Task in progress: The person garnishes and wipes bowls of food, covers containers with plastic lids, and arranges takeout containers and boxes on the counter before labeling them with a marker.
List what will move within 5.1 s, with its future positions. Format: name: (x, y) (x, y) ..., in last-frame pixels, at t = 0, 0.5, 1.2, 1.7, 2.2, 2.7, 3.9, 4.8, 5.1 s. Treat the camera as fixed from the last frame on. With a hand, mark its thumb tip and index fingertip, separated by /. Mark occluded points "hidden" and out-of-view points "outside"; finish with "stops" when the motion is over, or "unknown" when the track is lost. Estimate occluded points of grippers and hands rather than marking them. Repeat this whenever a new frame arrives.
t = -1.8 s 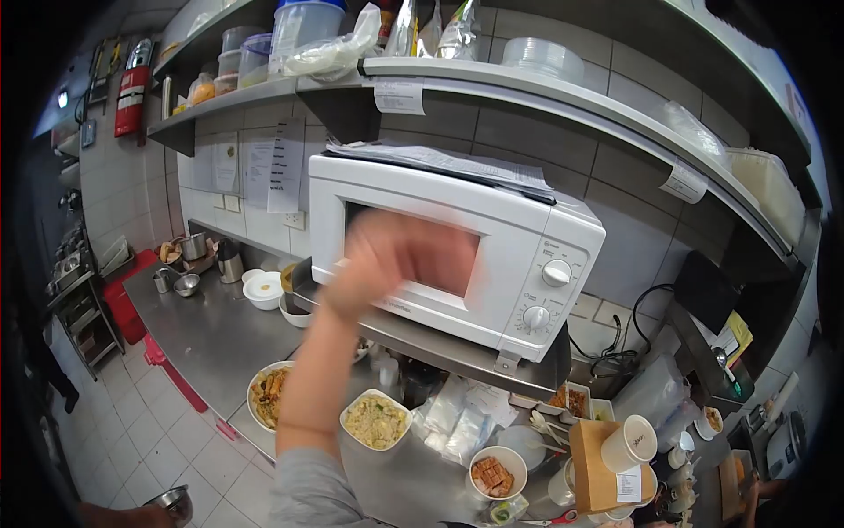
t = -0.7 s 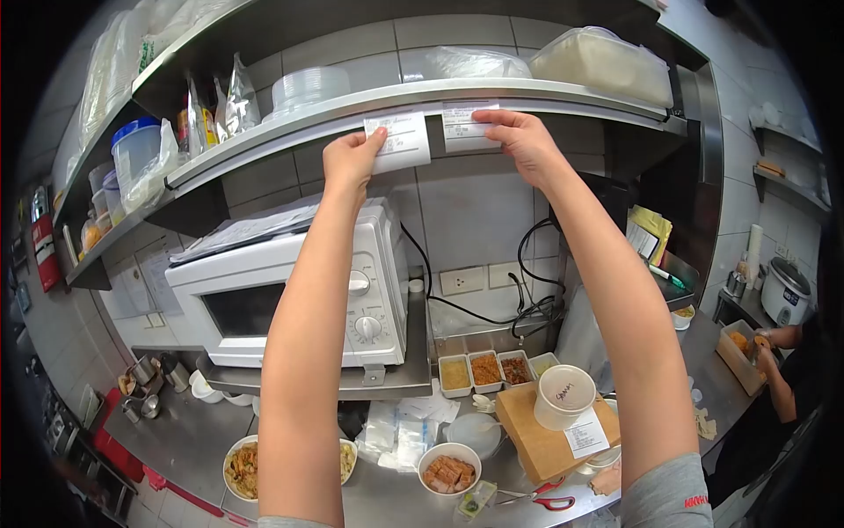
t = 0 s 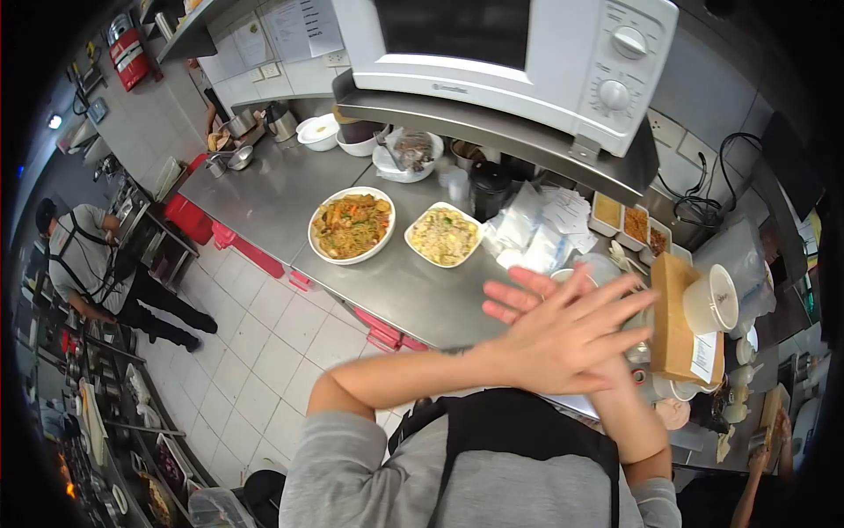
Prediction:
round white bowl of fried noodles: (352, 224) (346, 221) (367, 297) (439, 301) (503, 292) stops
left hand: (605, 380)/(647, 325) (346, 253)/(365, 256) (346, 338)/(346, 319) (396, 349)/(397, 311) (403, 340)/(410, 334) (634, 256)/(639, 253) (653, 254)/(653, 249) (661, 250)/(659, 244) (679, 219)/(673, 216)
right hand: (604, 273)/(534, 256) (430, 320)/(420, 319) (432, 300)/(430, 299) (615, 225)/(618, 223) (636, 224)/(642, 223) (764, 314)/(762, 299) (673, 279)/(670, 276) (677, 273)/(674, 270) (704, 238)/(701, 237)

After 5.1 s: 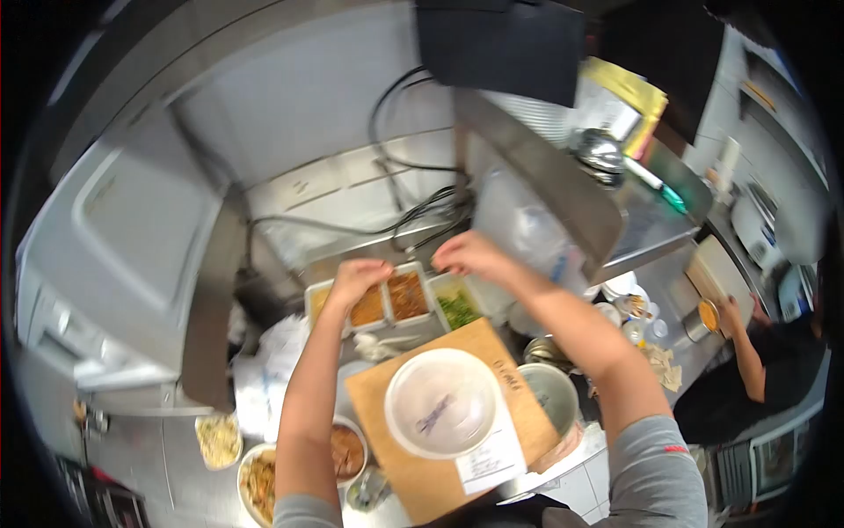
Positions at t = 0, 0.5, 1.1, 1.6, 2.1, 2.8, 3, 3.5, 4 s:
round white bowl of fried noodles: (264, 484) (264, 484) (264, 484) (264, 484) (283, 493) (255, 512) stops
pale pink wiping cloth: (548, 450) (548, 450) (548, 450) (548, 450) (550, 449) (291, 505) (307, 527) (287, 520) (290, 521)
left hand: (390, 270)/(387, 268) (276, 373)/(285, 365) (238, 495)/(240, 498) (241, 501)/(238, 493) outside/(260, 523) (208, 486)/(215, 484) stops
right hand: (438, 262)/(436, 261) (404, 269)/(399, 264) (263, 496)/(259, 490) outside (549, 462)/(555, 455) (256, 481)/(264, 478) (236, 468)/(246, 472) (224, 476)/(232, 475) (230, 480)/(229, 477)

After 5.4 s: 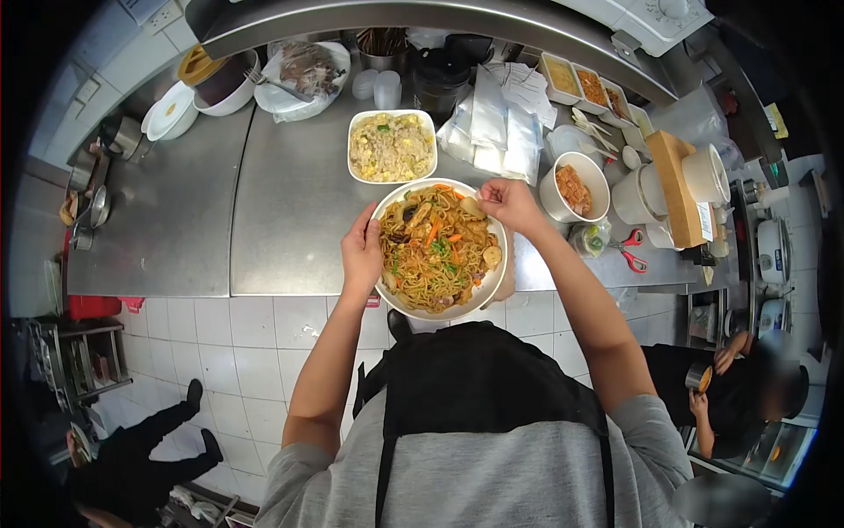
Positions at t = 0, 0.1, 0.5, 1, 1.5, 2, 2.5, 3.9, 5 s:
round white bowl of fried noodles: (437, 248) (438, 249) (443, 254) (435, 244) (482, 223) (489, 222) (491, 222) (737, 347) (725, 206)
pale pink wiping cloth: (506, 275) (505, 279) (508, 284) (504, 283) (470, 312) (360, 241) (401, 258) stops
left hand: (376, 218)/(376, 204) (374, 222)/(375, 210) (383, 263)/(377, 246) (369, 239)/(371, 224) (451, 271)/(446, 252) (361, 237)/(361, 216) (295, 233)/(290, 225) (620, 296)/(624, 279) (566, 416)/(559, 415)
right hand: (484, 204)/(489, 203) (495, 219)/(500, 221) (511, 254)/(515, 258) (500, 227)/(507, 233) (495, 300)/(496, 305) (518, 300)/(512, 295) (513, 279)/(525, 250) (718, 369)/(718, 364) (719, 218)/(713, 218)

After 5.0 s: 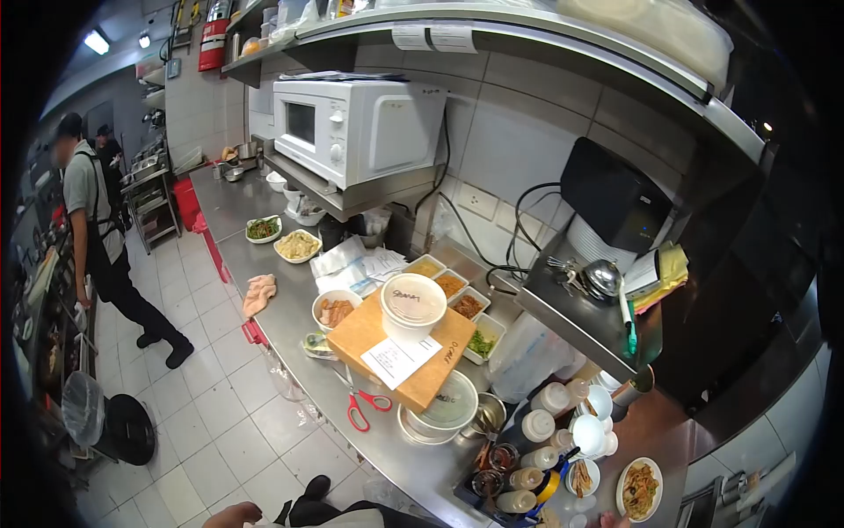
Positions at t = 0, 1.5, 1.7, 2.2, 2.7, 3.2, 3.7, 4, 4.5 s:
square white bowl of green beans: (262, 230) (263, 227) (265, 232) (243, 240) (295, 395) (344, 444) (259, 342) (271, 309) (277, 304)
metal tongs: hidden hidden hidden hidden (485, 422) (465, 435) (374, 383) (325, 350) (264, 301)
left hand: (247, 520)/(246, 517) (255, 240)/(260, 241) (253, 241)/(258, 244) (224, 249)/(229, 254) (261, 380)/(268, 390) (310, 442)/(318, 448) (234, 351)/(242, 357) (253, 324)/(259, 328) (257, 320)/(266, 329)
right hand: (625, 506)/(619, 507) (285, 415)/(298, 403) (283, 408)/(291, 398) (281, 403)/(291, 395) (483, 443)/(490, 449) (442, 456)/(449, 456) (496, 428)/(503, 428) (549, 442)/(554, 438) (258, 308)/(273, 314)

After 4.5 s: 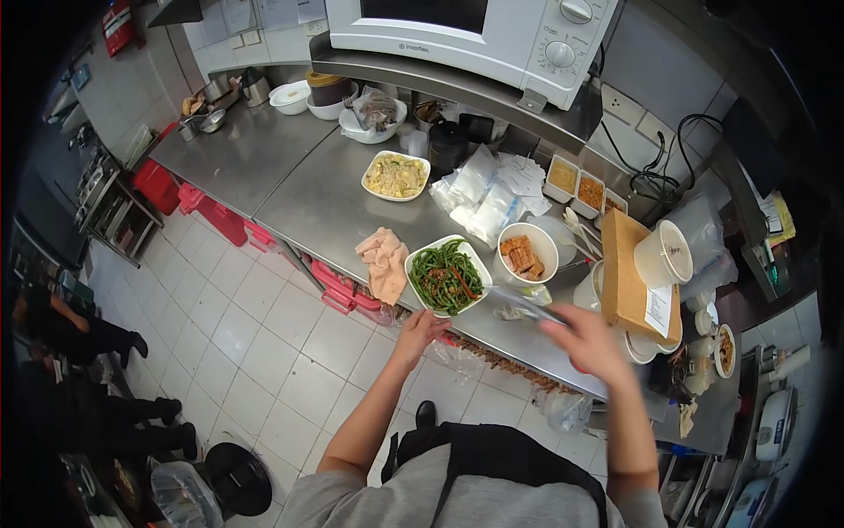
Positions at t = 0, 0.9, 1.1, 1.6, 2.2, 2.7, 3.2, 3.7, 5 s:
metal tongs: (525, 306) (461, 247) (471, 227) (479, 267) (434, 249) (474, 264) (442, 245) (472, 261) (480, 293)
right hand: (545, 326)/(548, 319) (468, 256)/(477, 260) (489, 246)/(492, 249) (491, 278)/(505, 280) (450, 259)/(458, 260) (485, 276)/(498, 277) (453, 255)/(463, 256) (485, 271)/(497, 270) (497, 299)/(506, 294)

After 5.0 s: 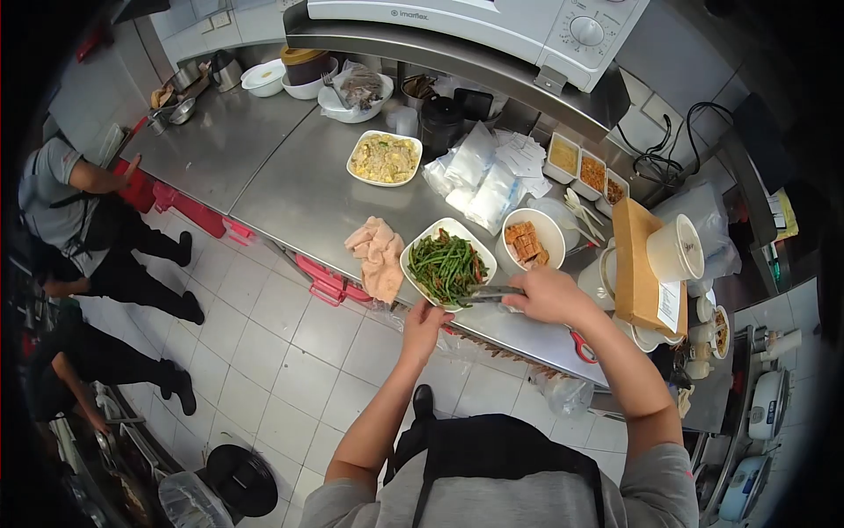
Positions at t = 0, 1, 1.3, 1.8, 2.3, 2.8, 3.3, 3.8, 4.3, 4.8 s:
pale pink wiping cloth: (376, 256) (376, 256) (376, 256) (376, 256) (376, 256) (376, 256) (383, 253) (530, 430) (641, 510) (686, 485)
square white bowl of green beans: (448, 264) (446, 265) (447, 265) (418, 305) (432, 316) (393, 343) (364, 349) (516, 378) (669, 464) (703, 424)
metal tongs: (489, 293) (482, 262) (494, 260) (634, 389) (702, 321) hidden hidden hidden hidden hidden
left hand: (440, 303)/(445, 298) (440, 302)/(438, 295) (445, 300)/(435, 286) (398, 339)/(391, 323) (418, 355)/(411, 335) (384, 388)/(372, 367) (358, 397)/(340, 366) (490, 412)/(476, 381) (654, 469)/(655, 459) (696, 425)/(695, 420)
right hand: (509, 300)/(518, 292) (504, 276)/(506, 268) (512, 275)/(518, 266) (654, 403)/(639, 381) (701, 340)/(705, 339) (739, 313)/(735, 306) (402, 295)/(396, 290) (542, 424)/(537, 423) (643, 511)/(641, 511) (692, 495)/(692, 493)

